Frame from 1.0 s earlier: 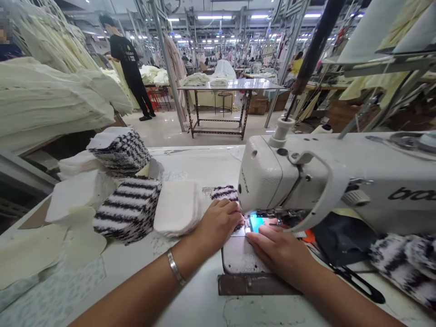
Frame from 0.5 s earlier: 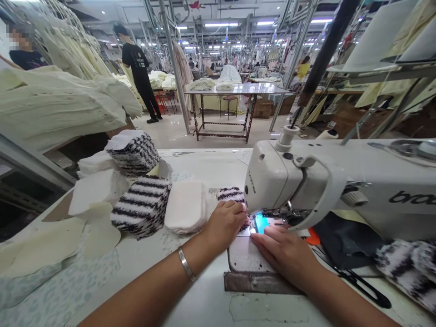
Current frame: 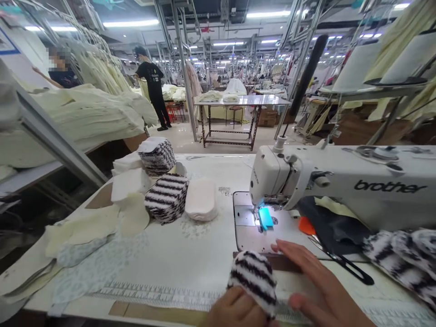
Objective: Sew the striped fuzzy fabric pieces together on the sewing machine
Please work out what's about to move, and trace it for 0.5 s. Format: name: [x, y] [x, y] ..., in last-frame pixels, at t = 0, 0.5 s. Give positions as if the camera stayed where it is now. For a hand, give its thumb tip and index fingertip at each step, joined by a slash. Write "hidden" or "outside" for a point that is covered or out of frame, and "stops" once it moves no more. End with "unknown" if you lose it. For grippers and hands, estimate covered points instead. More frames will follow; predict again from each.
striped fuzzy fabric piece with white backing: [253, 282] [264, 296]
left hand: [271, 316]/[270, 317] [244, 270]/[234, 254]
right hand: [292, 296]/[279, 249] [315, 294]/[291, 256]

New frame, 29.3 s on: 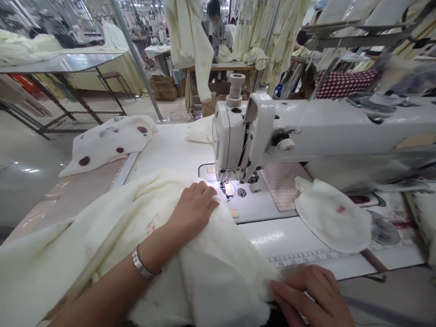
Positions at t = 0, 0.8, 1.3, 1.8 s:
cream fleece garment: [150, 245] [152, 239] [154, 237] [152, 244]
left hand: [213, 200]/[215, 200] [219, 198]/[220, 201] [215, 190]/[216, 196] [215, 193]/[216, 196]

